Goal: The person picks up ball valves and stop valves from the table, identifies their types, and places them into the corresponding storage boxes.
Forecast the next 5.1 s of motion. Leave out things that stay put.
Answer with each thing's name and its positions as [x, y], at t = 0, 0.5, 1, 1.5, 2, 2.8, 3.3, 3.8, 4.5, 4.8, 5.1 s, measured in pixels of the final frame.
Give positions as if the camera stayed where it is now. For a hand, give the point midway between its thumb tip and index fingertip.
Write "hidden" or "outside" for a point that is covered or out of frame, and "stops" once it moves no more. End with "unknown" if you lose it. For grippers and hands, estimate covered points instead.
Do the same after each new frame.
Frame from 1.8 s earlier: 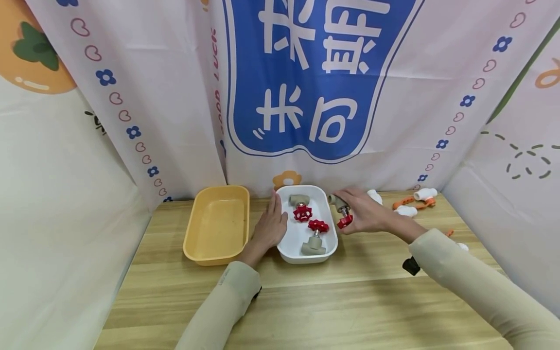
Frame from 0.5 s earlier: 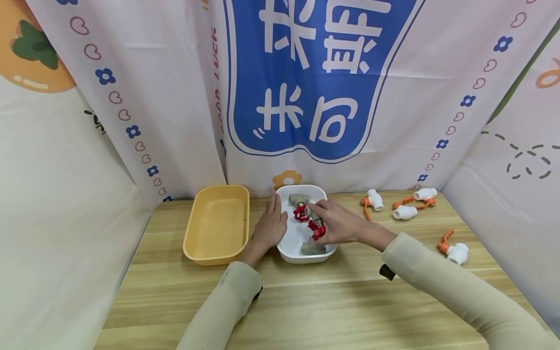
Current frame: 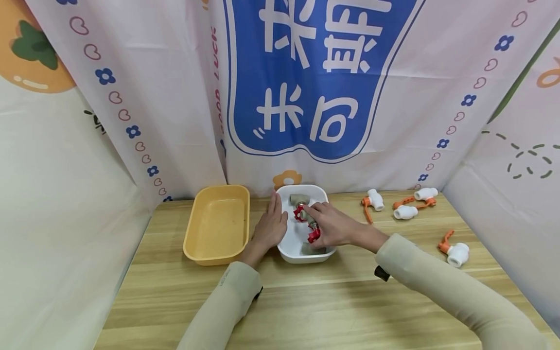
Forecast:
gray stop valve with red handwheel: [313, 228] [293, 234] stops
left hand: [275, 201] [275, 201] [275, 201] [277, 200] [274, 195] [251, 193] [227, 195] [210, 200] [203, 204] [201, 205] unknown
right hand: [298, 226] [290, 223] [297, 221] [308, 216] [319, 210] [340, 202] [354, 198] [357, 197] stops

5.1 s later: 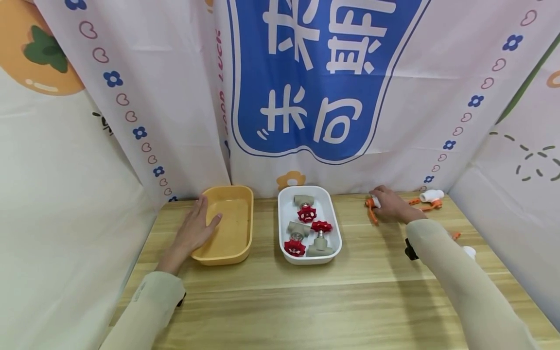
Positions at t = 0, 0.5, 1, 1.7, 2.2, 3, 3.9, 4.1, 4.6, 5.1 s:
yellow plastic storage box: [225, 225] [230, 225] [237, 224] [246, 224] stops
white ball valve with orange handle: [373, 203] [372, 203] [373, 204] [376, 204] [376, 199] [359, 193] [330, 194] [324, 195] [310, 196] [293, 197]
right hand: [363, 201] [361, 201] [362, 205] [365, 206] [364, 200] [345, 196] [317, 196] [311, 197] [299, 197] [284, 197]

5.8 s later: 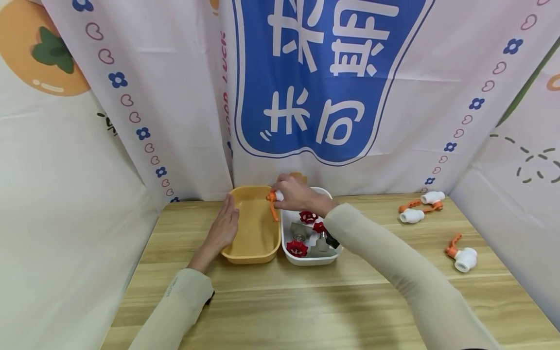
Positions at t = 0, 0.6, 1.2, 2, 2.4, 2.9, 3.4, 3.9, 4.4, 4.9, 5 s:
white ball valve with orange handle: [276, 198] [263, 200] [256, 205] [252, 207] stops
right hand: [264, 199] [253, 203] [250, 206] [250, 201] [248, 202] [247, 201] [248, 202] [257, 202] [267, 203] [282, 206] [283, 207]

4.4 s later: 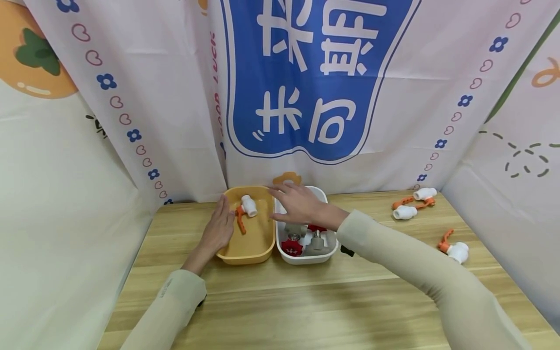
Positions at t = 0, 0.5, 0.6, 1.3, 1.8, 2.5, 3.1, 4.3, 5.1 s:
right hand: [261, 203] [275, 206] [277, 207] [293, 211] [311, 209] [337, 209] [361, 211] [404, 228] [432, 248]

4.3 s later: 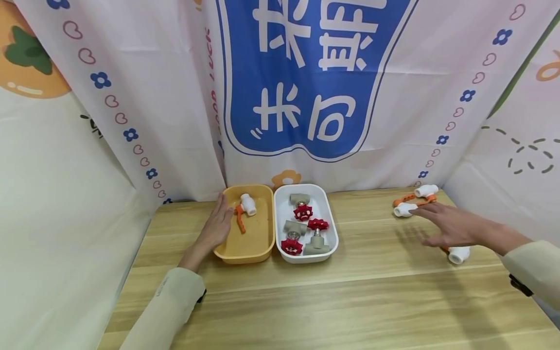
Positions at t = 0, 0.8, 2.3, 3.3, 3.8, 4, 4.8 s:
white ball valve with orange handle: [456, 253] [456, 253] [448, 251] [438, 243] [436, 241] [435, 239] [424, 225]
right hand: [405, 226] [434, 246] [434, 252] [421, 247] [422, 247] [422, 244] [411, 229]

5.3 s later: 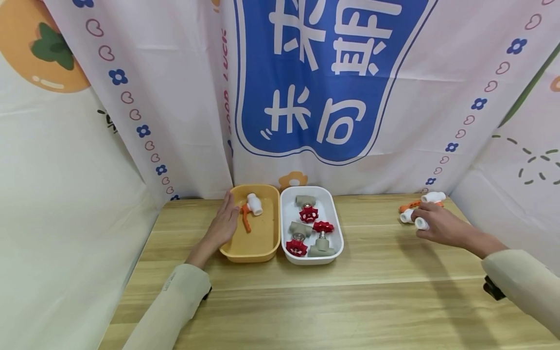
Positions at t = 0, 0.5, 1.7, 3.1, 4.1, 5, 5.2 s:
white ball valve with orange handle: [423, 224] [408, 216] [371, 213] [320, 209] [288, 208] [268, 204] [265, 203]
right hand: [406, 227] [391, 220] [355, 217] [305, 213] [275, 211] [254, 210] [252, 209]

